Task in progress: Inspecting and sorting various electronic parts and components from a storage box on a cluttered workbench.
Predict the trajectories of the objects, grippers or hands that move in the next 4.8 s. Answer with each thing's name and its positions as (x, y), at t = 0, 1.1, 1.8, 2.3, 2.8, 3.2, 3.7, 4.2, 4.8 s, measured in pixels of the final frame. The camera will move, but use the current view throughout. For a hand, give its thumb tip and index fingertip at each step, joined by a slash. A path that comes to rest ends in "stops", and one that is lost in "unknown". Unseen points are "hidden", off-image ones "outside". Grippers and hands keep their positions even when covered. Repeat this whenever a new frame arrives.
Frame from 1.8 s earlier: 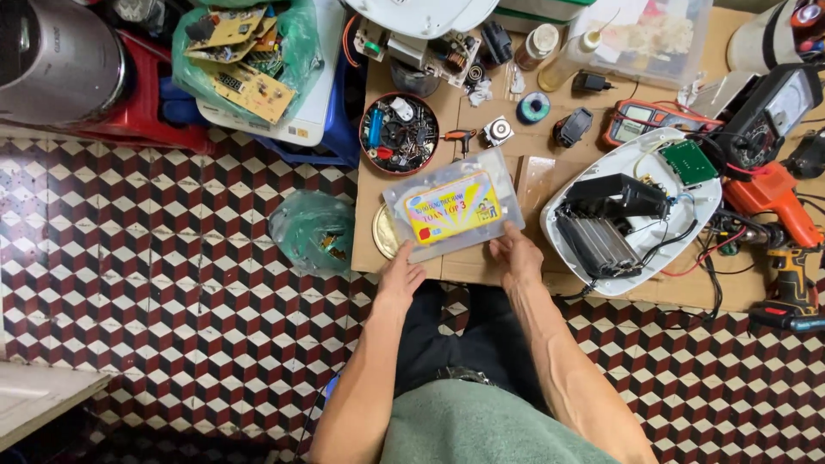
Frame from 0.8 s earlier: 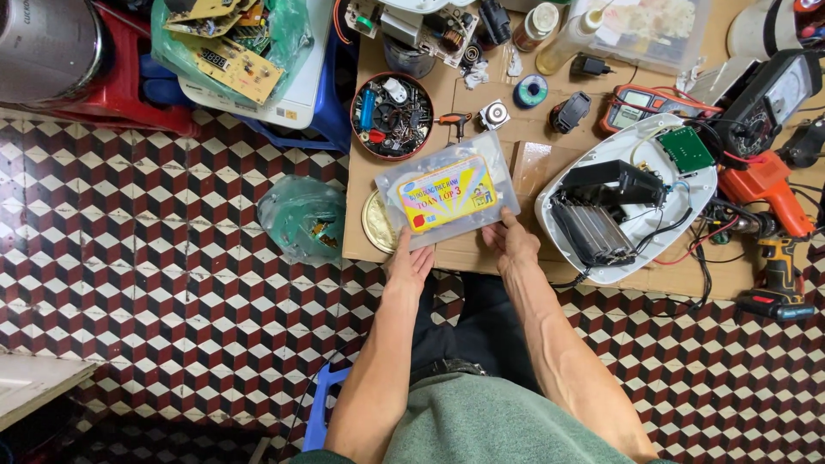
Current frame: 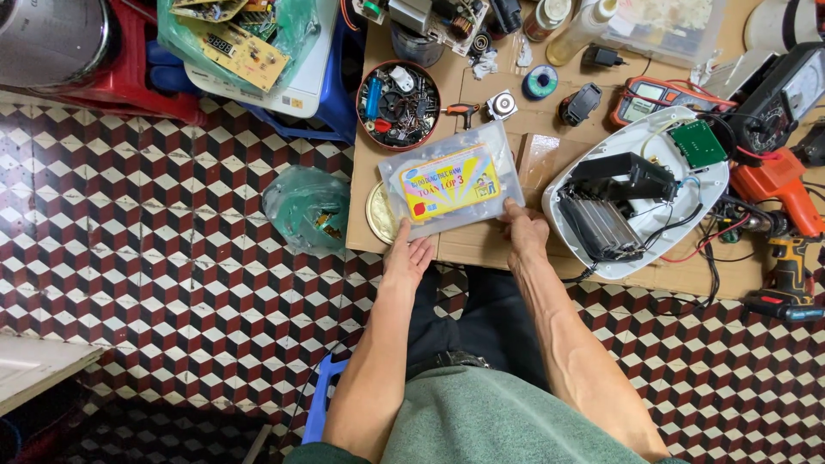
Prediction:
clear plastic storage box with yellow label: (450, 180) (441, 184) (442, 136) (438, 131) stops
left hand: (405, 221)/(416, 231) (358, 169)/(347, 166) (352, 146)/(317, 128) (402, 209)/(389, 204) (385, 195)/(386, 179) (391, 192)/(389, 181) (407, 182)/(402, 184) (417, 193)/(435, 185) (428, 204)/(437, 188)
right hand: (508, 201)/(511, 210) (528, 163)/(531, 148) (464, 190)/(482, 175) (433, 217)/(439, 205) (433, 244)/(444, 229) (433, 247)/(443, 235) (450, 233)/(457, 226) (487, 207)/(498, 203) (483, 204)/(490, 207)

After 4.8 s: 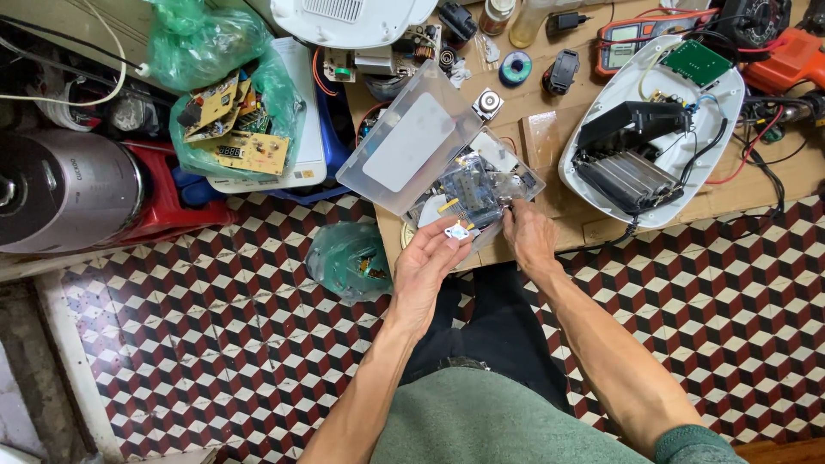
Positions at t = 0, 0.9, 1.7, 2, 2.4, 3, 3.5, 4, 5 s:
small white thermostat switch: hidden hidden (503, 221) (482, 234) (482, 235) (484, 233) stops
right hand: (505, 211)/(514, 212) (512, 202)/(513, 208) (514, 217)/(504, 210) (497, 233)/(479, 226) (495, 233)/(475, 227) (497, 234)/(477, 227) stops

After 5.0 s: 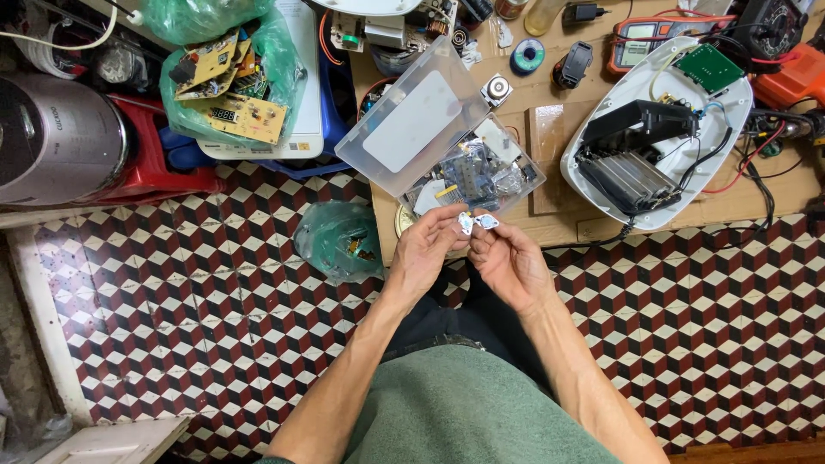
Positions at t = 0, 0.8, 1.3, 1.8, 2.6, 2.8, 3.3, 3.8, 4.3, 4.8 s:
small white thermostat switch: (465, 223) (469, 222) (469, 221) (469, 221) (469, 226) (494, 249) hidden hidden hidden hidden
small white thermostat switch: (487, 222) (494, 223) (494, 223) (494, 222) (493, 241) hidden hidden hidden hidden hidden
bundle of antistatic bags and yellow-taped resistors: (464, 178) (464, 178) (464, 178) (464, 178) (464, 178) (464, 178) (461, 177) (454, 177) (462, 175) (431, 181)
left hand: (455, 227)/(465, 208) (459, 224)/(468, 207) (458, 223)/(469, 207) (459, 222)/(468, 206) (464, 232)/(470, 212) (489, 253)/(493, 237) (433, 220)/(413, 210) (447, 212)/(430, 198) (456, 194)/(439, 183) (434, 190)/(429, 187)
right hand: (499, 224)/(479, 214) (505, 225)/(491, 216) (504, 226)/(491, 217) (505, 225)/(492, 217) (511, 220)/(494, 229) (502, 224)/(487, 227) (477, 189)/(492, 177) (456, 199)/(462, 197) (471, 199)/(480, 208) (463, 208)/(461, 208)

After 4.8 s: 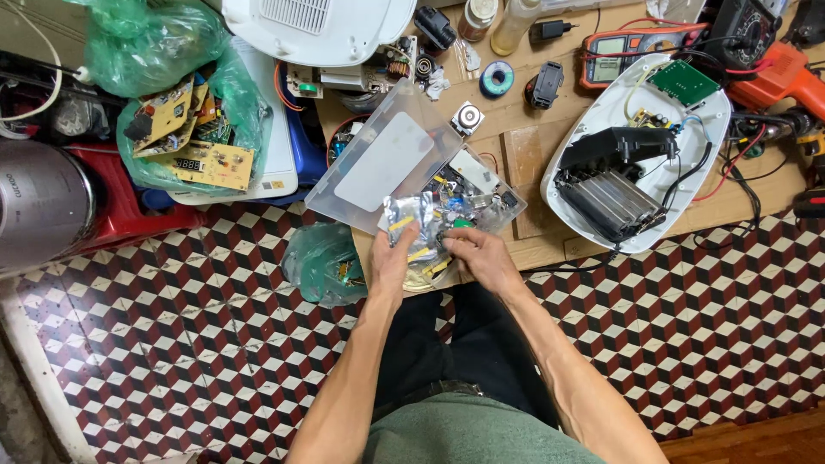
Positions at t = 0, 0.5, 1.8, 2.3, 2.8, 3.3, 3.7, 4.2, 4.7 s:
bundle of antistatic bags and yellow-taped resistors: (410, 227) (379, 243) (331, 288) (327, 299) (334, 294) (326, 290) (327, 295) (339, 293) (337, 303)
small green circuit module in clear bag: (462, 224) (462, 224) (455, 228) (450, 231) (445, 235) stops
left hand: (415, 227)/(411, 220) (379, 240)/(384, 228) (332, 278)/(342, 264) (333, 290)/(342, 277) (343, 286)/(352, 272) (329, 279)/(339, 268) (326, 281)/(338, 268) (346, 279)/(355, 268) (348, 292)/(352, 282)
right hand: (447, 243)/(445, 241) (466, 237)/(469, 244) (448, 233)/(461, 216) (417, 228)/(415, 204) (433, 233)/(438, 225) (450, 233)/(460, 229) (398, 260)/(401, 262) (380, 287)/(378, 283) (412, 245)/(414, 236)

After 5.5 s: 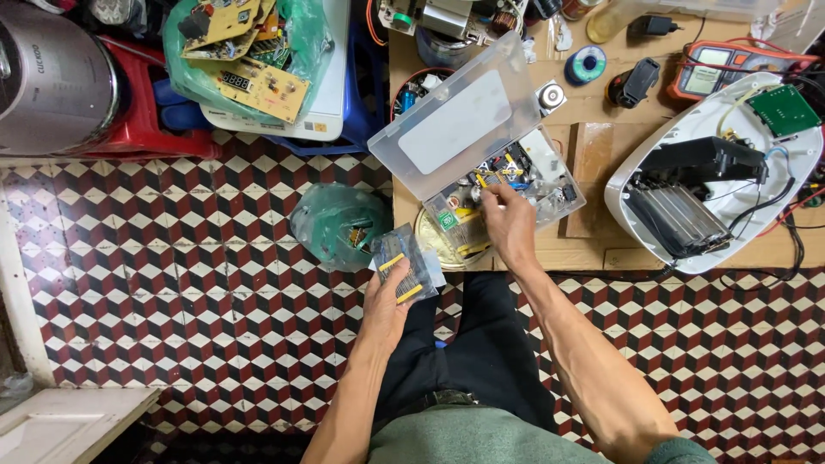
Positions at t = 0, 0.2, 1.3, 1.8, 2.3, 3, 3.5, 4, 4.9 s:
small white ceramic thermostat: hidden (503, 206) (525, 212) (534, 214) (549, 184) (586, 94) stops
bundle of antistatic bags and yellow-taped resistors: (405, 264) (411, 258) (423, 256) (432, 256) (429, 259) (422, 265) (411, 274) stops
left hand: (401, 263)/(405, 253) (409, 257)/(413, 248) (424, 252)/(427, 244) (433, 252)/(436, 244) (431, 254)/(433, 245) (421, 262)/(423, 254) (408, 272)/(411, 262) stops
right hand: (487, 193)/(485, 191) (510, 209)/(507, 209) (530, 216)/(524, 201) (539, 218)/(535, 203) (554, 190)/(551, 178) (501, 186)/(493, 205) (462, 202)/(464, 189) (517, 204)/(502, 204) (506, 196)/(500, 202)

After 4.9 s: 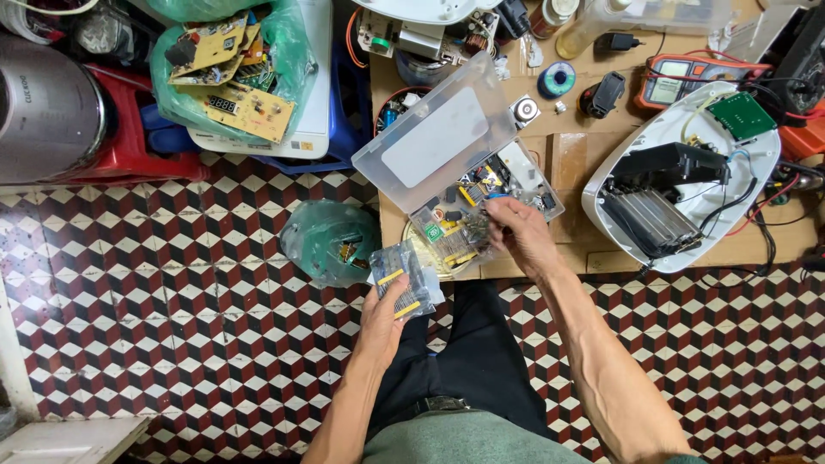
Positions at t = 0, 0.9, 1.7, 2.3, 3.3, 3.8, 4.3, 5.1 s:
bundle of antistatic bags and yellow-taped resistors: (404, 281) (407, 276) (419, 272) (410, 253) (406, 245) (409, 243) (406, 242) (429, 212)
yellow-taped resistor strip: (477, 187) (491, 175) (482, 189) (485, 180) stops
left hand: (401, 279)/(405, 270) (404, 274)/(408, 266) (418, 268)/(420, 260) (410, 251)/(411, 241) (403, 240)/(400, 231) (408, 238)/(406, 230) (408, 236)/(406, 228) (438, 215)/(429, 203)
right hand: (492, 206)/(487, 212) (462, 190)/(474, 183) (501, 185)/(506, 185) (552, 193)/(538, 193) (454, 230)/(468, 206) (460, 261)/(468, 250) (443, 243)/(468, 213) (509, 237)/(522, 219)

